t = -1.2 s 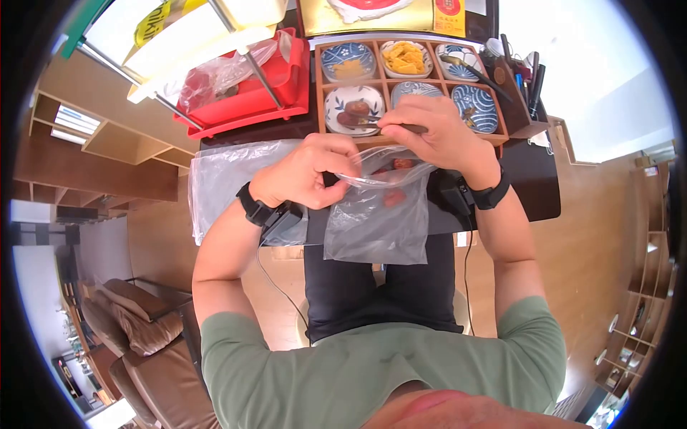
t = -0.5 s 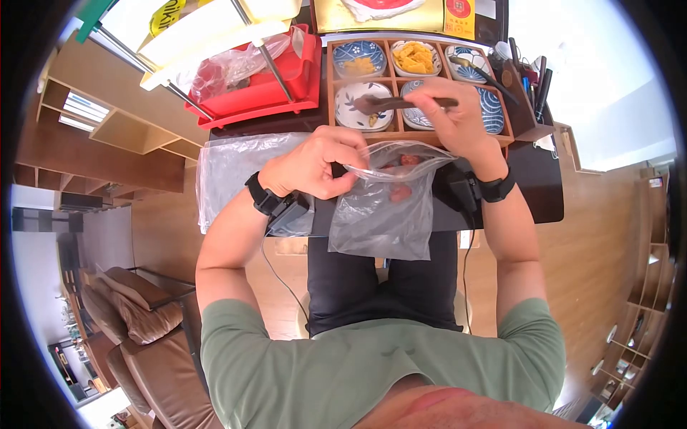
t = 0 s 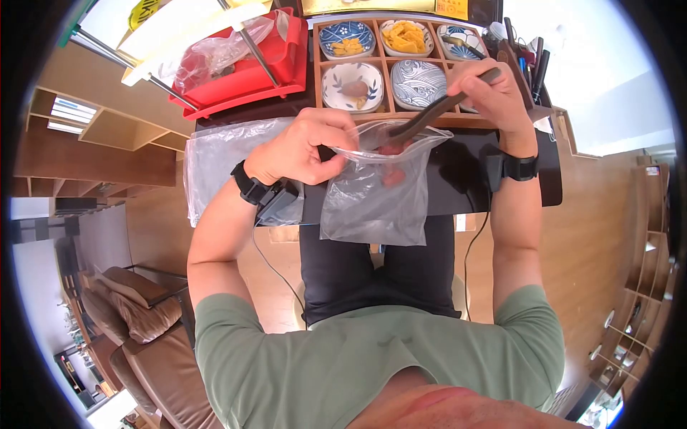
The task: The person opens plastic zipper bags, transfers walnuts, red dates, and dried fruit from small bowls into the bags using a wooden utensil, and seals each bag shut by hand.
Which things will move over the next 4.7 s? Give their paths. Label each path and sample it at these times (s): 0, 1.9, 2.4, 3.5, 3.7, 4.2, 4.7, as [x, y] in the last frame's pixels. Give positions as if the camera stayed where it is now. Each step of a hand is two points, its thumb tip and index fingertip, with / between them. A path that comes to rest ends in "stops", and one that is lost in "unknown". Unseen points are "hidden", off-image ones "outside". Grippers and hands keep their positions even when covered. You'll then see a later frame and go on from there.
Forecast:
dark wooden tongs: [441, 106] [395, 92] [392, 96] [389, 86] [389, 86] [387, 89] [393, 84]
dried red date: [355, 89] [355, 89] [340, 88] [340, 79] stops
right hand: [466, 79]/[451, 88] [402, 97]/[398, 93] [394, 109]/[390, 100] [392, 95]/[389, 86] [392, 93]/[389, 86] [388, 95]/[384, 89] [395, 83]/[390, 79]

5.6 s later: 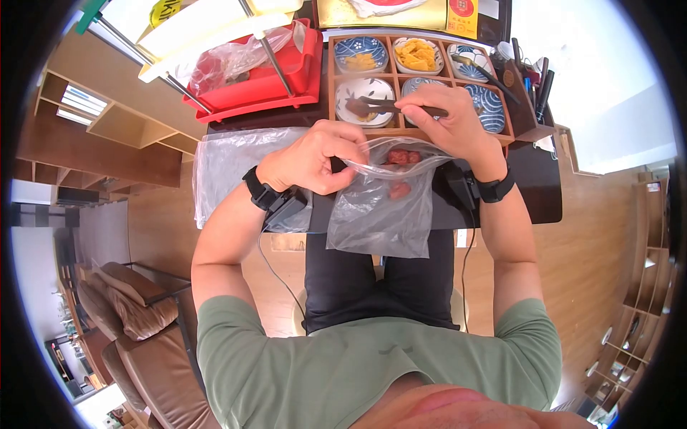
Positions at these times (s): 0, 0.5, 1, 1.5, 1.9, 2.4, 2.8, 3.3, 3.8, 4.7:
dark wooden tongs: [403, 107] [398, 114] [402, 107] [454, 106] [442, 129] [438, 126] [434, 126] [432, 92] [402, 111] [408, 103]
dried red date: [357, 106] [356, 107] [361, 104] [403, 129] [393, 155] [385, 157] [380, 160] [380, 160] hidden hidden
right hand: [407, 108]/[403, 104] [401, 122]/[398, 117] [403, 114]/[400, 110] [492, 81]/[474, 88] [453, 119]/[445, 125] [452, 115]/[443, 118] [451, 115]/[441, 119] [453, 77]/[440, 84] [403, 109]/[406, 105] [411, 101]/[413, 96]

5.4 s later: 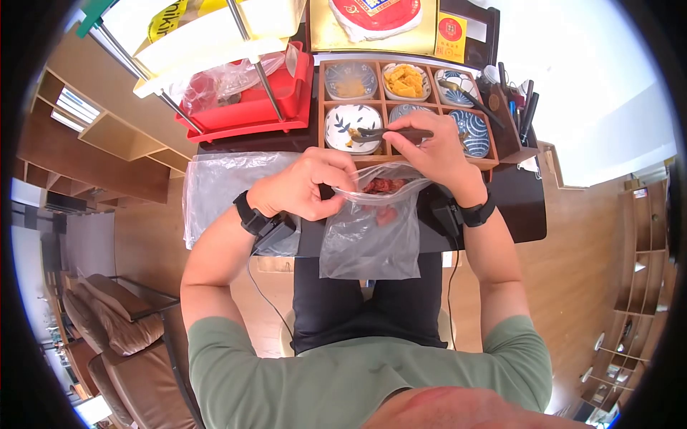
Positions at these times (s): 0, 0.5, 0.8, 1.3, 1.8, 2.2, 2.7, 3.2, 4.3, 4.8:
clear plastic zipper bag: [372, 223] [373, 223] [374, 225] [381, 225] [377, 224] [382, 225] [378, 226] [380, 225] [383, 217] [387, 216]
dark wooden tongs: [392, 134] [390, 135] [411, 122] [418, 124] [419, 116] [404, 131] [399, 133] [444, 106] [458, 107] [440, 111]
right hand: [392, 138]/[394, 128] [385, 137]/[387, 130] [410, 120]/[409, 118] [416, 122]/[415, 118] [417, 113]/[413, 107] [401, 128]/[399, 124] [395, 133]/[396, 129] [448, 100]/[443, 99] [479, 94]/[469, 101] [445, 103]/[447, 106]

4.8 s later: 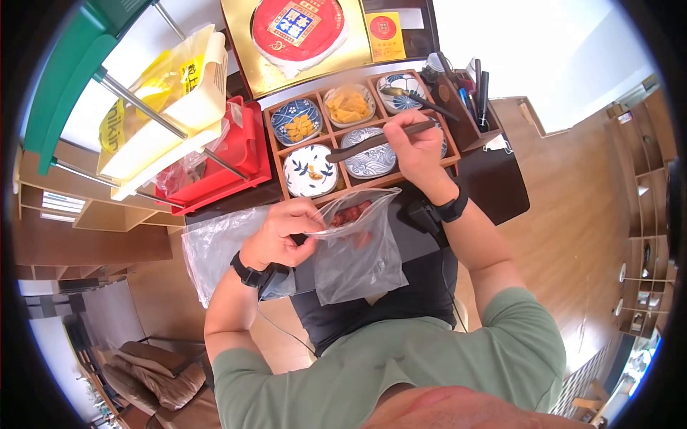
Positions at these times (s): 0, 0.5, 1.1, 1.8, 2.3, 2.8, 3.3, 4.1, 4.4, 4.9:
clear plastic zipper bag: [357, 248] [358, 248] [359, 248] [357, 250] [345, 250] [355, 246] [356, 247] [356, 247] [354, 248] [335, 258]
dark wooden tongs: [381, 138] [367, 150] [362, 153] [358, 154] [355, 153] [349, 154] [349, 157] [345, 157] [342, 158] [329, 168]
right hand: [383, 129]/[387, 130] [371, 144]/[371, 143] [371, 143]/[369, 141] [366, 146]/[367, 141] [364, 144]/[365, 140] [357, 152]/[357, 146] [357, 152]/[358, 145] [354, 155]/[358, 148] [353, 157]/[357, 148] [352, 166]/[349, 156]

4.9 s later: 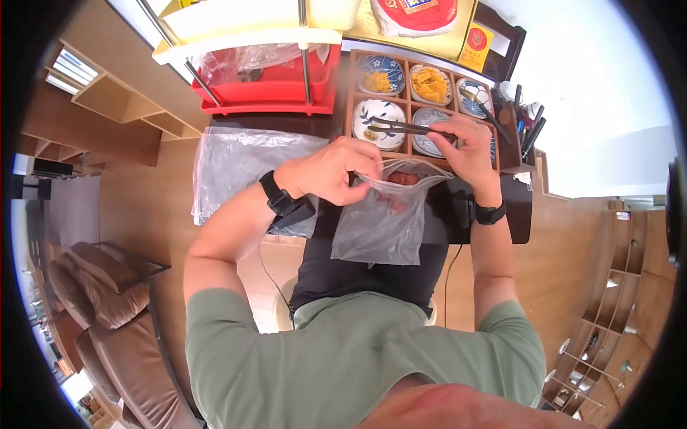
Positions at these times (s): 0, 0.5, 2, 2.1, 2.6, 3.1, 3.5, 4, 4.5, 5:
clear plastic zipper bag: [384, 213] [388, 214] [403, 212] [404, 213] [407, 212] [418, 206] [423, 206] [423, 210] [423, 211] [416, 208]
left hand: [365, 185]/[372, 185] [366, 183]/[374, 183] [368, 179]/[382, 179] [367, 178]/[382, 179] [363, 177]/[378, 178] [359, 168]/[372, 169] [363, 167]/[377, 169] [363, 167]/[373, 171] [363, 164]/[374, 167] [365, 173]/[378, 177]
right hand: [430, 137]/[432, 128] [445, 139]/[448, 130] [445, 182]/[448, 171] [446, 179]/[450, 171] [456, 182]/[462, 180] [452, 167]/[458, 164] [451, 176]/[457, 172] [451, 182]/[457, 177] [450, 183]/[458, 178] [510, 157]/[504, 147]

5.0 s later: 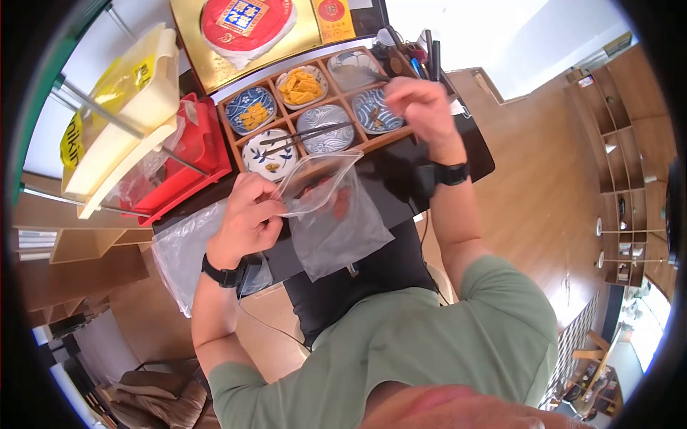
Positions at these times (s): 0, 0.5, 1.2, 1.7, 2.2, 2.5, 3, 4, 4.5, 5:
clear plastic zipper bag: [335, 217] [328, 222] [331, 223] [326, 227] [333, 231] [340, 213] [371, 191] [372, 188] [362, 179] [372, 171]
left hand: [271, 213]/[281, 212] [271, 217]/[279, 218] [272, 217]/[278, 215] [272, 217]/[277, 218] [268, 205]/[275, 202] [279, 196]/[288, 190] [305, 170]/[303, 164] [303, 172]/[312, 160] [306, 160]/[304, 150] [306, 139]/[307, 114]
right hand: [399, 110]/[388, 103] [375, 89]/[374, 85] [320, 125]/[316, 113] [316, 137]/[307, 126] [347, 157]/[338, 134] [380, 146]/[379, 141] [409, 118]/[404, 97] [406, 135]/[400, 120] [393, 129]/[388, 115] [424, 102]/[416, 101]

